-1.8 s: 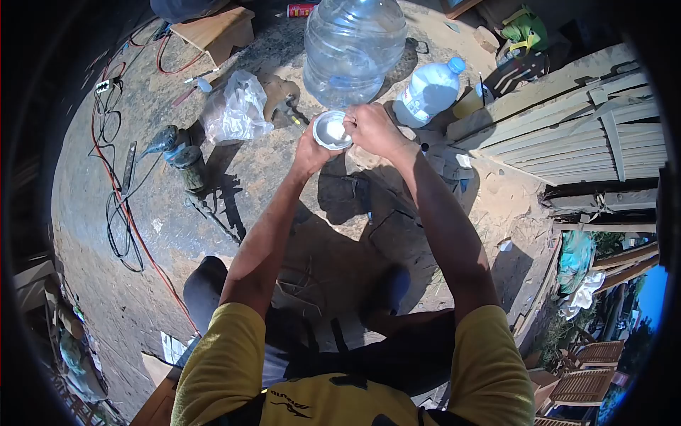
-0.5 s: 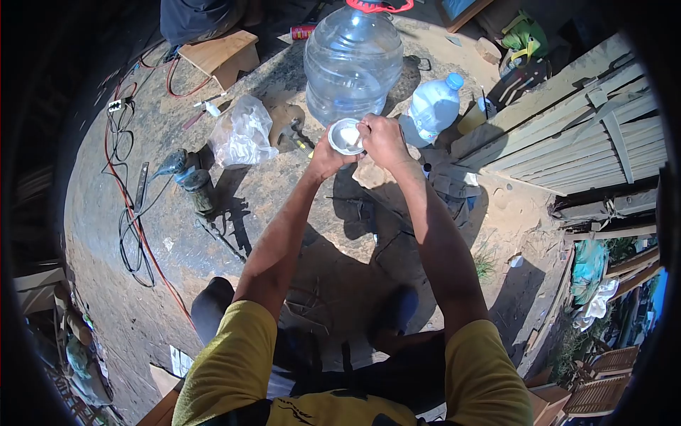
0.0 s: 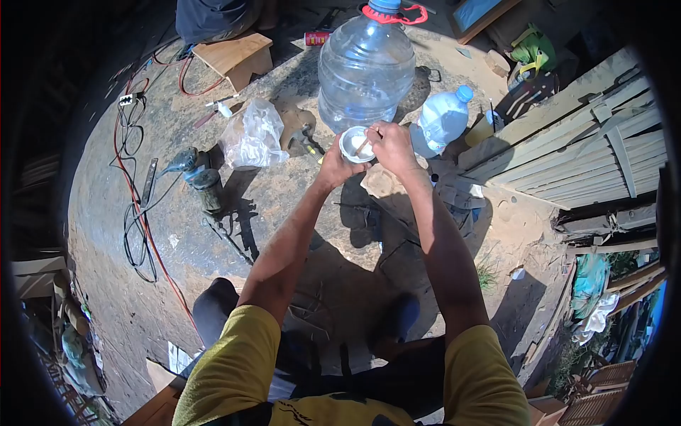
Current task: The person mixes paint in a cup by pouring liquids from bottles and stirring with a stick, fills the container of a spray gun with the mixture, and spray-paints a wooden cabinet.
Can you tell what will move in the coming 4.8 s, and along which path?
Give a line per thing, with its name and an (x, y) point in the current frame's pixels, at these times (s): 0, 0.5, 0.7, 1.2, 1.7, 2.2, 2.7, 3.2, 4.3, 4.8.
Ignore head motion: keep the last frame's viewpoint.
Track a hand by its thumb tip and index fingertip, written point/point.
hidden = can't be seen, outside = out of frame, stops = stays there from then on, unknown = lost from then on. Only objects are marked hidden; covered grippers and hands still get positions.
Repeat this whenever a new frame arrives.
wooden stirring stick: (364, 144) (370, 142) (371, 141) (362, 144) (370, 145) (435, 183) (404, 180) stops
metal spray gun with paint canister: (212, 198) (212, 198) (212, 198) (212, 198) (212, 198) (212, 198) (208, 195) (253, 210) (329, 249) (308, 227)
round metal canister lid: (205, 178) (205, 178) (205, 178) (205, 178) (205, 178) (205, 178) (206, 179) (255, 195) (328, 217) (304, 201)
left hand: (371, 166)/(356, 131) (370, 166)/(354, 134) (370, 167)/(354, 134) (367, 166)/(352, 134) (368, 168)/(353, 132) (287, 188)/(288, 163) (223, 200)/(207, 186) (274, 222)/(251, 181) (346, 268)/(311, 191) (329, 246)/(292, 194)
right hand: (369, 130)/(374, 132) (370, 130)/(374, 133) (371, 130)/(374, 133) (364, 132)/(368, 131) (376, 133)/(378, 134) (457, 210)/(459, 202) (403, 234)/(406, 220) (326, 235)/(331, 182) (334, 221)/(319, 186) (340, 170)/(375, 138)

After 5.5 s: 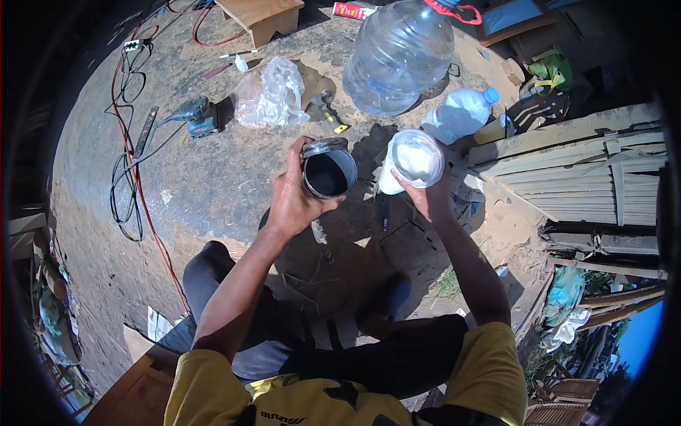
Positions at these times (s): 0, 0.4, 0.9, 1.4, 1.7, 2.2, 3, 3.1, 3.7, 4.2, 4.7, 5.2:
clear plastic mixing cup: (411, 162) (415, 201) (402, 204) (406, 208) (406, 209) (415, 196) (380, 120) stops
metal spray gun with paint canister: (328, 176) (357, 188) (359, 197) (359, 200) (360, 202) (356, 191) (323, 185) (326, 186) (348, 169) (349, 167) (347, 169) (353, 169)
round metal canister lid: (325, 146) (356, 159) (361, 167) (363, 171) (365, 173) (353, 160) (324, 159) (330, 160) (362, 150) (362, 191) (363, 186) (365, 181)
left hand: (341, 196)/(308, 138) (361, 211)/(340, 147) (362, 217)/(348, 153) (363, 223)/(350, 157) (368, 226)/(353, 158) (366, 216)/(342, 150) (337, 208)/(309, 152) (339, 209)/(314, 151) (350, 193)/(346, 138) (350, 189)/(349, 137) (344, 192)/(348, 149) (357, 186)/(347, 146)
right hand: (393, 175)/(422, 142) (401, 223)/(424, 173) (399, 222)/(418, 173) (401, 227)/(420, 178) (406, 229)/(424, 176) (396, 213)/(418, 170) (362, 123)/(391, 109) (361, 126)/(391, 110) (359, 153)/(355, 142) (366, 182)/(370, 184) (368, 179)/(372, 176) (440, 196)/(448, 198)

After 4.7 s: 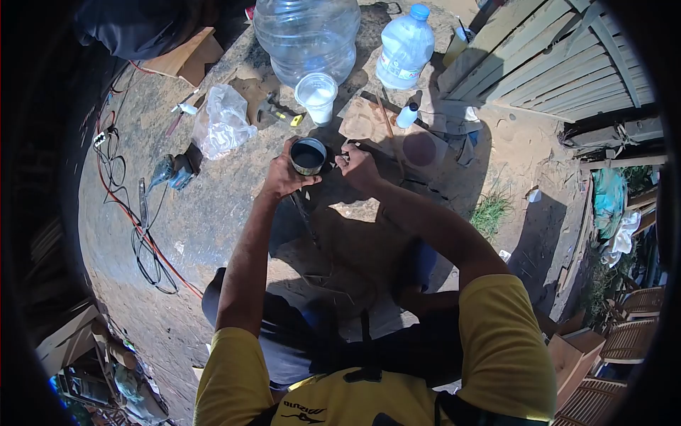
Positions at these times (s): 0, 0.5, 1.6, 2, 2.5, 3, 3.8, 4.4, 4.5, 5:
small white plastic bottle: (406, 116) (406, 116) (352, 147) (330, 131) (321, 130) (320, 130) (329, 137) (321, 130) (318, 128) (314, 127)
small black bottle cap: (413, 106) (413, 106) (321, 139) (321, 139) (325, 137) (325, 137) (312, 141) (312, 139) (314, 136) (320, 133)
left hand: (317, 181)/(303, 138) (319, 172)/(299, 137) (315, 150)/(314, 137) (305, 153)/(289, 128) (306, 154)/(289, 127) (307, 154)/(290, 128) (283, 158)/(291, 136) (302, 153)/(288, 129) stops
right hand: (337, 157)/(343, 152) (416, 143)/(429, 142) (347, 157)/(352, 133) (343, 144)/(329, 119) (337, 139)/(313, 118) (335, 137)/(314, 119) (341, 146)/(325, 124) (335, 140)/(318, 119) (334, 138)/(315, 117) (328, 132)/(306, 116)

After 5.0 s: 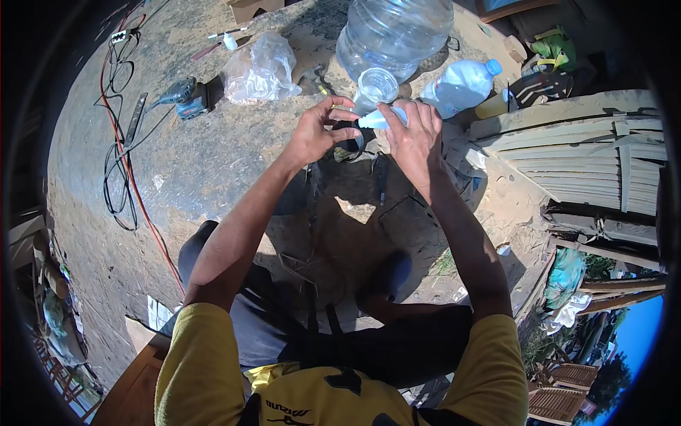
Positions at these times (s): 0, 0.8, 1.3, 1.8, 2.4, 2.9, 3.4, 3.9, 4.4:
metal spray gun with paint canister: (349, 145) (349, 145) (349, 145) (349, 145) (349, 145) (349, 145) (349, 145) (345, 142) (333, 137)
small white plastic bottle: (381, 118) (383, 122) (379, 128) (379, 121) (381, 129) (365, 134) (378, 145) (436, 146) (434, 145)
small black bottle cap: (354, 124) (349, 125) (348, 128) (354, 126) (342, 126) (343, 129) (379, 136) (449, 142) (446, 140)
left hand: (357, 134)/(353, 106) (348, 134)/(349, 107) (347, 135)/(352, 109) (356, 136)/(352, 109) (338, 133)/(351, 113) (348, 139)/(357, 114) (373, 153)/(392, 115) (348, 162)/(342, 119) (337, 154)/(334, 126)
right hand: (389, 129)/(381, 106) (390, 136)/(388, 110) (390, 141)/(388, 116) (394, 130)/(383, 108) (389, 141)/(388, 115) (376, 148)/(378, 124) (380, 154)/(388, 139) (433, 150)/(445, 146) (433, 154)/(446, 148)

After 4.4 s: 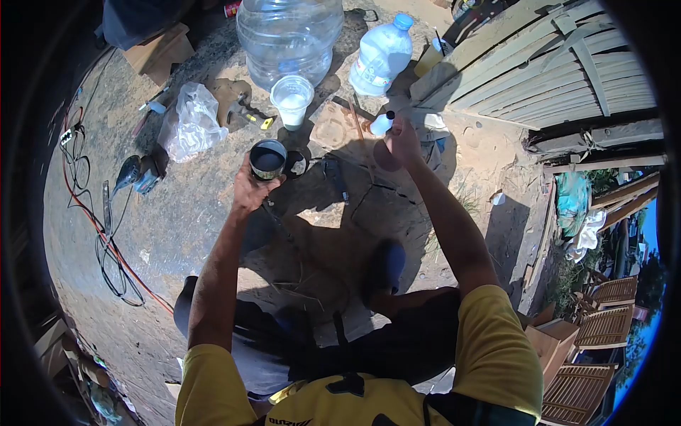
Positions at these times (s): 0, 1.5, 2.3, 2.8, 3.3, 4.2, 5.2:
wooden stirring stick: (360, 133) (278, 170) (306, 168) (355, 132) (335, 131) hidden hidden
metal spray gun with paint canister: (267, 162) (296, 172) (273, 160) (230, 156) (197, 166) hidden hidden
left hand: (277, 176)/(266, 151) (307, 192)/(286, 150) (289, 178)/(267, 146) (257, 173)/(234, 145) (228, 182)/(195, 151) unknown
right hand: (379, 135)/(391, 123) (323, 160)/(326, 158) (388, 171)/(386, 163) (381, 156)/(385, 155) (295, 178)/(274, 170) unknown

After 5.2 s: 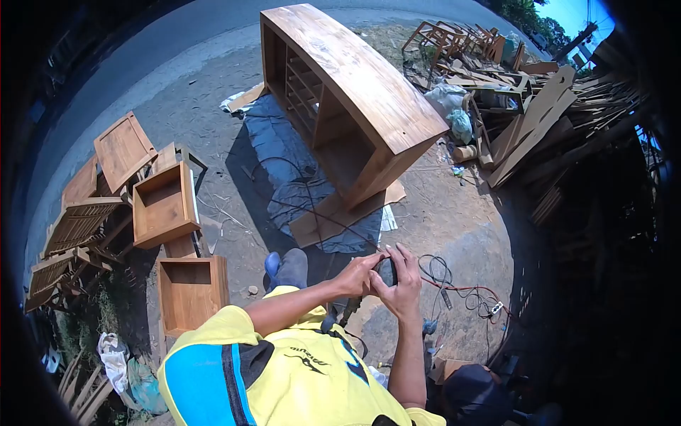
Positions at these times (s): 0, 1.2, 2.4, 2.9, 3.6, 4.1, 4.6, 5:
metal spray gun with paint canister: (383, 277) (237, 77) (218, 20) (205, 11) (186, 8) (190, 10) (204, 2) (196, 5)
round metal canister lid: (388, 272) (228, 54) (213, 6) outside outside outside outside outside
red air hose: (458, 289) hidden hidden hidden (202, 57) (192, 64) (199, 81) (187, 86)
left hand: (382, 288)/(391, 254) (239, 74)/(231, 60) (175, 100)/(176, 109) (169, 64)/(169, 69) (180, 36)/(183, 36) (160, 77)/(160, 80) (185, 54)/(186, 58) (180, 65)/(182, 67)
right hand: (380, 269)/(393, 248) (230, 102)/(234, 101) (209, 30)/(210, 33) (200, 17)/(201, 21) (179, 14)/(180, 18) (181, 16)/(182, 19) (192, 9)/(195, 11) (189, 9)/(193, 16)

